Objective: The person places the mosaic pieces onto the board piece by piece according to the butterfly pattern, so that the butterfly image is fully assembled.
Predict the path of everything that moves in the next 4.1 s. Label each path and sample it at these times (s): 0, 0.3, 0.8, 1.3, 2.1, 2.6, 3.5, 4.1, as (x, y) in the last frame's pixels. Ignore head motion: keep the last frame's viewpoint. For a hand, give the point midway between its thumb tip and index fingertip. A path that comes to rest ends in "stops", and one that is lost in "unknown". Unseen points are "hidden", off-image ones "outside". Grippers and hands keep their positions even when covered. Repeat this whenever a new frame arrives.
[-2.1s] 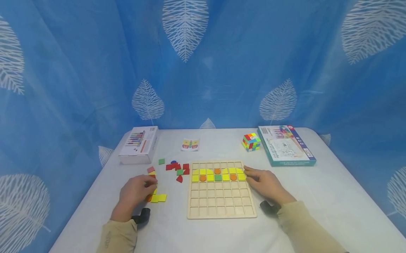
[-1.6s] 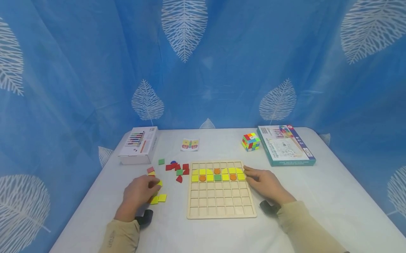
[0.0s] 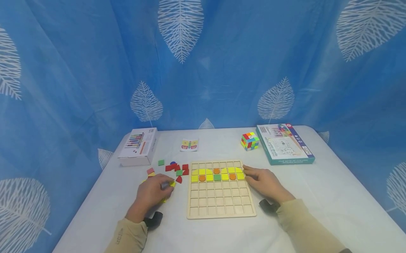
yellow quarter-circle tile: (173, 184) (188, 186) (195, 188) stops
left hand: (175, 187) (189, 190) (196, 189) (195, 189) (197, 190) (197, 190) (143, 182) (143, 185)

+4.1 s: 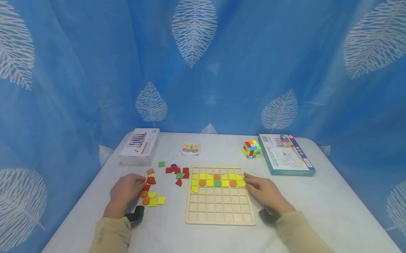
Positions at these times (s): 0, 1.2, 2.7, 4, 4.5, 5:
yellow square tile: (145, 183) (185, 180) (204, 190) stops
yellow square tile: (161, 200) (161, 200) (161, 200) (168, 190) (174, 186) (209, 190)
left hand: (144, 185) (184, 184) (204, 195) (168, 194) (175, 190) (210, 194)

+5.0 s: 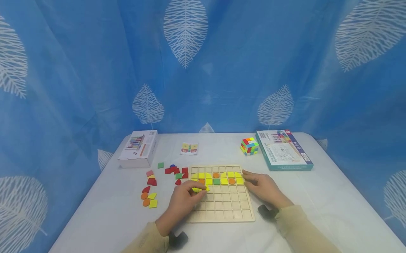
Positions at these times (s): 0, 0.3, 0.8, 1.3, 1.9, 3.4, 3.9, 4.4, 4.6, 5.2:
green square tile: (179, 176) (179, 176) (179, 176) (175, 179) (170, 182) (218, 190) stops
left hand: (208, 192) (211, 195) (214, 192) (199, 177) (171, 186) (220, 194) (220, 193) (221, 197) (218, 192) (156, 187)

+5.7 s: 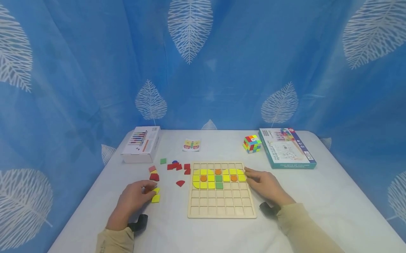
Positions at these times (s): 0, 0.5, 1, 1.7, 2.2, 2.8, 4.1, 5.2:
yellow square tile: (155, 199) (156, 198) (166, 191) (191, 187) (222, 187) (229, 186) stops
left hand: (157, 191) (159, 197) (167, 195) (191, 190) (222, 190) (229, 189) (152, 177) (155, 173)

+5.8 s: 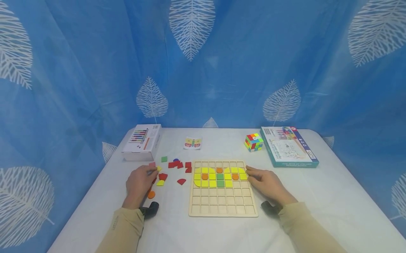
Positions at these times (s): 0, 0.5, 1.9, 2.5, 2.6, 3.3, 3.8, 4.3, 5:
yellow square tile: (159, 169) (205, 177) (237, 184) stops
yellow quarter-circle tile: (160, 183) (160, 183) (160, 183) (160, 183) (160, 183) (161, 183) (175, 185) stops
left hand: (156, 172) (203, 179) (239, 187) (240, 186) (239, 185) (163, 187) (178, 188) stops

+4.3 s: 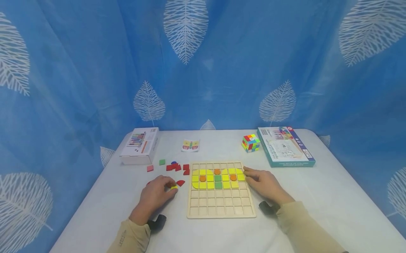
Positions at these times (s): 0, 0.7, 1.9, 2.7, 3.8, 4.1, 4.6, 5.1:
yellow quarter-circle tile: (174, 187) (173, 186) (196, 180) (244, 185) stops
left hand: (177, 191) (174, 190) (198, 182) (243, 188) (232, 176) (176, 167) (145, 170) (148, 170)

